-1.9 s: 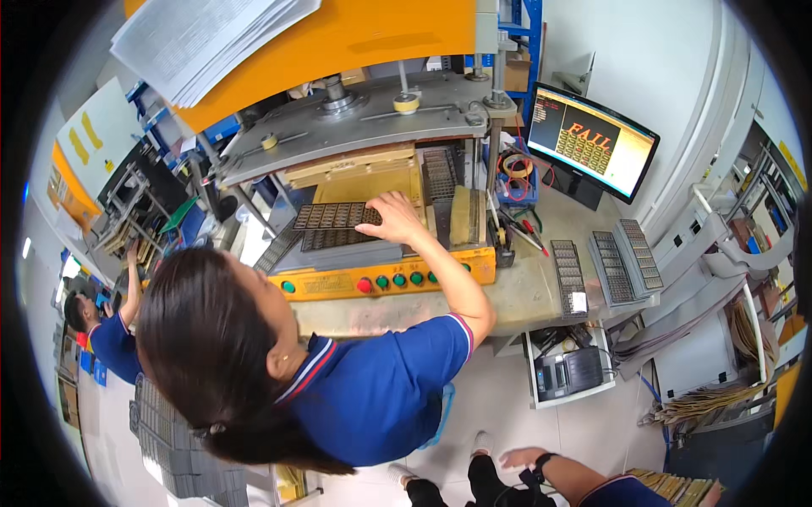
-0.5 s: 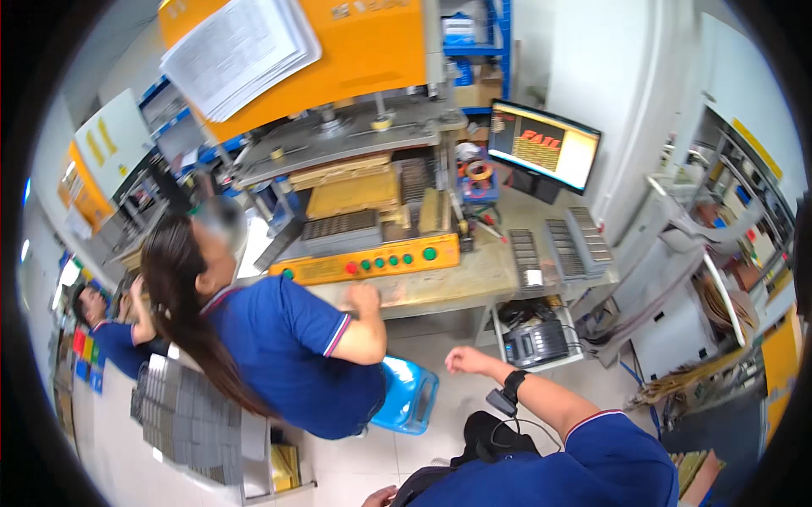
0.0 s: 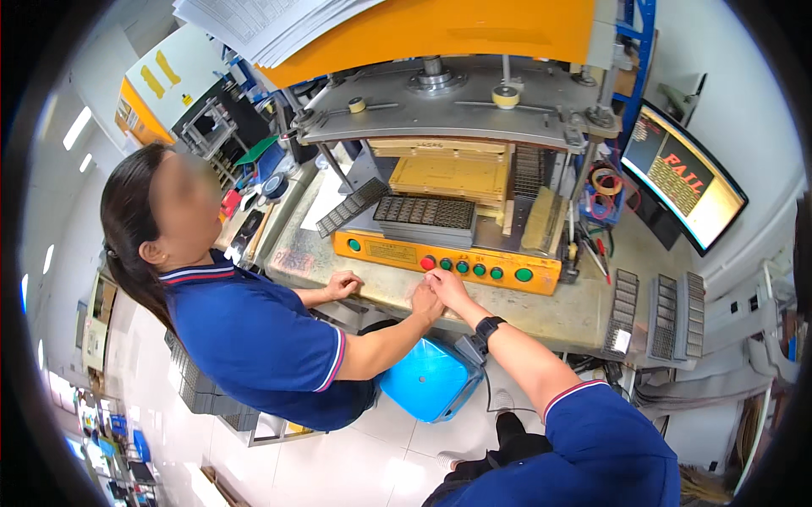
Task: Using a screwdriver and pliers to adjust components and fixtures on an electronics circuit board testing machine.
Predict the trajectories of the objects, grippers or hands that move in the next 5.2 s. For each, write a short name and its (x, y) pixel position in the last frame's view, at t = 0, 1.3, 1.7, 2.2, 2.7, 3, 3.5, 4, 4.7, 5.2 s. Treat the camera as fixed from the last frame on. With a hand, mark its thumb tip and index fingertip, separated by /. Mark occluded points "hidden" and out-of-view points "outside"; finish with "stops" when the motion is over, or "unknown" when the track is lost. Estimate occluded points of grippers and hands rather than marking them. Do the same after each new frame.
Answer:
blue plastic stool: (428, 378) (428, 378) (428, 378) (428, 378) (428, 378) hidden hidden hidden (427, 361) (452, 399)
left hand: outside (398, 494)/(402, 483) (367, 463)/(372, 453) (370, 324)/(373, 322) (378, 303)/(372, 299) (382, 303)/(378, 301) unknown
right hand: (430, 276)/(428, 276) (468, 288)/(468, 282) (472, 277)/(464, 283) (478, 294)/(479, 299) (498, 315)/(504, 316) (500, 315)/(502, 317) (496, 315)/(498, 315) (495, 318)/(498, 317) (508, 308)/(509, 309) (502, 309)/(503, 308)

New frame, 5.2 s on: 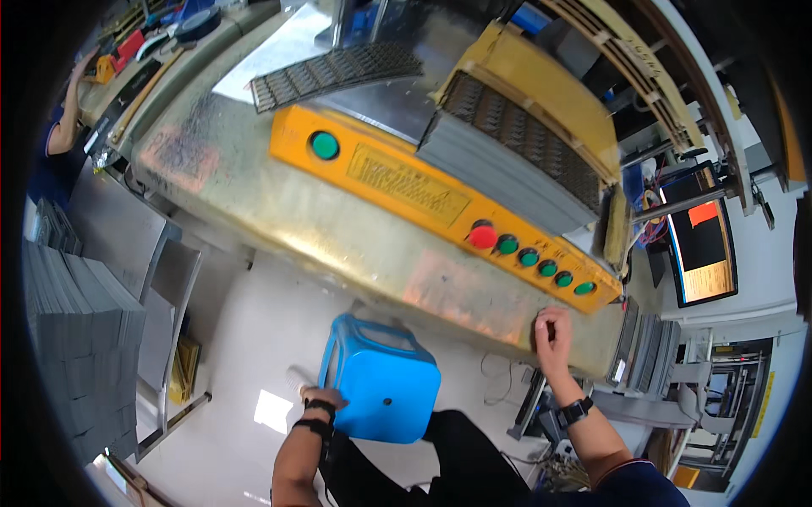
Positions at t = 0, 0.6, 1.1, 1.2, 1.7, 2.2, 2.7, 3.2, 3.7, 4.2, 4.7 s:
blue plastic stool: (384, 387) (394, 368) hidden hidden hidden hidden hidden hidden hidden hidden hidden
green-handled pliers: (632, 263) (632, 263) (632, 263) (632, 263) (632, 263) (632, 263) (632, 263) (632, 263) (627, 247) (681, 282) (647, 284)
left hand: (349, 399)/(330, 379) (367, 322)/(356, 312) (371, 301)/(364, 293) (375, 298)/(369, 291) (383, 314)/(379, 307) (372, 309)/(369, 301) (341, 333)/(341, 321) (415, 374)/(418, 364) outside/(429, 495) outside/(306, 506) (402, 301)/(411, 283)
right hand: (542, 326)/(544, 324) (525, 340)/(533, 329) (525, 340)/(534, 330) (523, 342)/(532, 332) (521, 333)/(534, 323) (528, 331)/(536, 326) (601, 324)/(598, 319) (626, 273)/(629, 269) (627, 260)/(626, 260) (673, 283)/(670, 281) (637, 298)/(632, 290)

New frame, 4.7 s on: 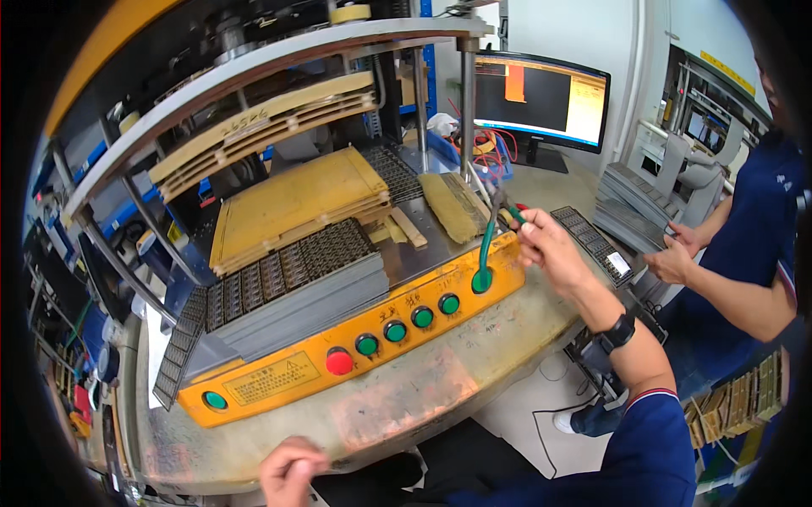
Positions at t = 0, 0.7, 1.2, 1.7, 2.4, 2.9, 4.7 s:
green-handled pliers: (497, 218) (384, 298) (389, 146) (376, 122) (367, 126) (364, 126) (545, 207)
left hand: (312, 466)/(314, 447) (455, 408)/(447, 367) (326, 453)/(315, 430) (322, 445)/(316, 427) (320, 441)/(315, 427) (320, 445)/(314, 428) (304, 432)/(303, 434)
right hand: (525, 226)/(515, 227) (418, 334)/(395, 293) (405, 164)/(402, 143) (383, 133)/(384, 124) (372, 133)/(370, 124) (369, 136)/(368, 128) (499, 221)/(491, 216)

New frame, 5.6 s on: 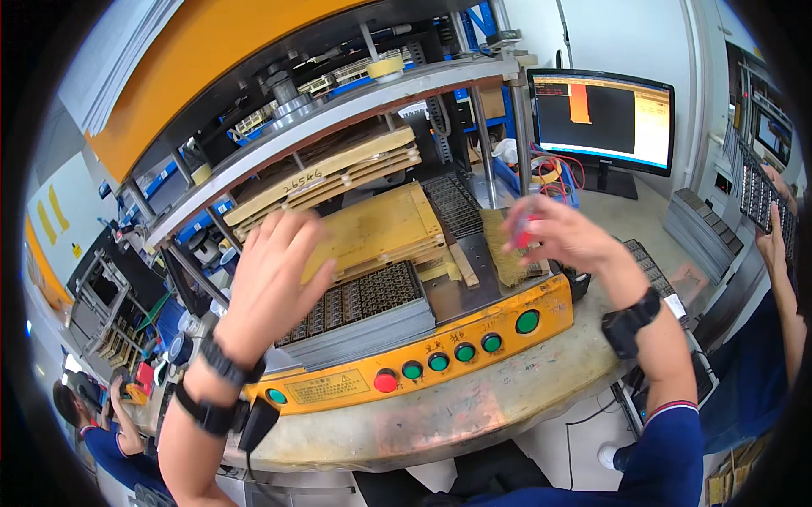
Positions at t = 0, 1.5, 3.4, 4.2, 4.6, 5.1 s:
short red-handled screwdriver: (521, 229) (407, 191) (415, 194) (404, 201) (423, 192) (411, 197)
left hand: (320, 268)/(322, 237) (353, 185)/(348, 139) (366, 179)/(356, 142) (371, 176)/(357, 143) stops
right hand: (528, 225)/(512, 216) (397, 203)/(402, 200) (408, 209)/(409, 197) (397, 205)/(406, 197) (407, 204)/(417, 192) (402, 191)/(412, 190)

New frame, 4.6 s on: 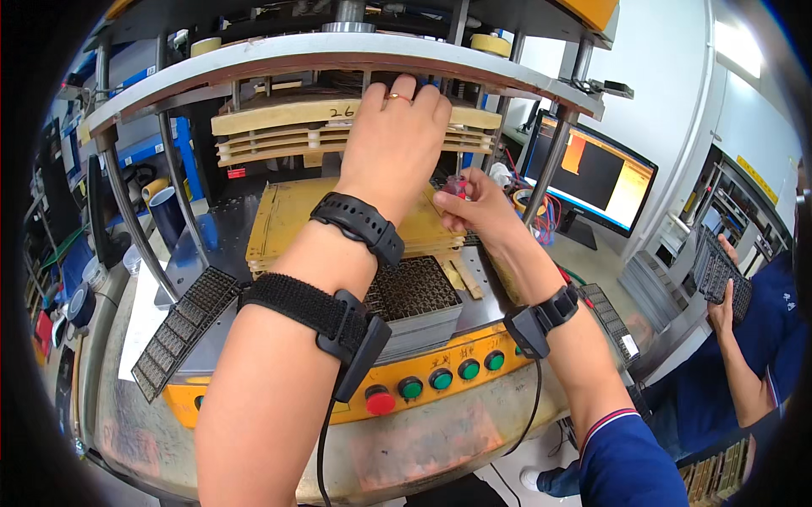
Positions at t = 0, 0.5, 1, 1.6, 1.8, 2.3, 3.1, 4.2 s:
right hand: (439, 194)/(445, 185) (446, 179)/(445, 182) (438, 199)/(441, 189) (440, 193)/(443, 191) (439, 180)/(440, 185) (438, 196)/(444, 190) (440, 189)/(447, 190) (441, 190)/(440, 186)

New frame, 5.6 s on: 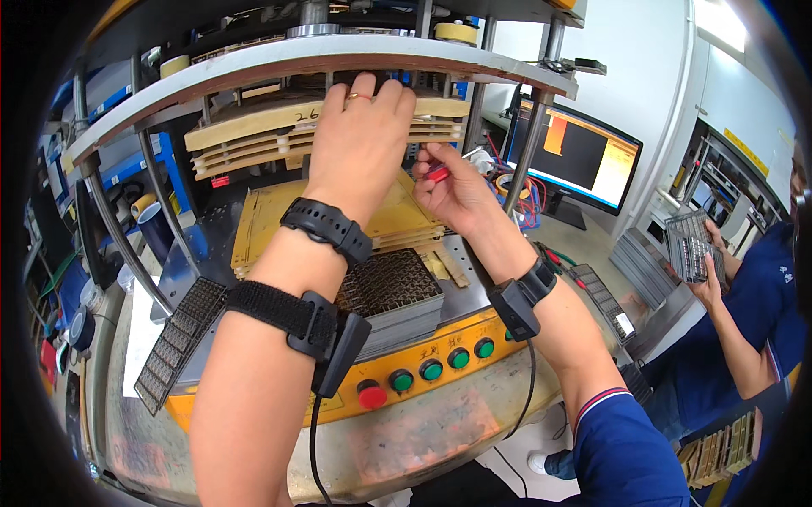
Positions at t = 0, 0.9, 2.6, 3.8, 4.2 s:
short red-handled screwdriver: (436, 172) (427, 174) (490, 406) (458, 411) (398, 461)
left hand: (392, 137)/(401, 94) (368, 148)/(389, 93) unknown
right hand: (434, 144)/(433, 147) (416, 148)/(415, 154) (485, 401)/(492, 392) (452, 437)/(433, 428) (391, 494)/(362, 467)

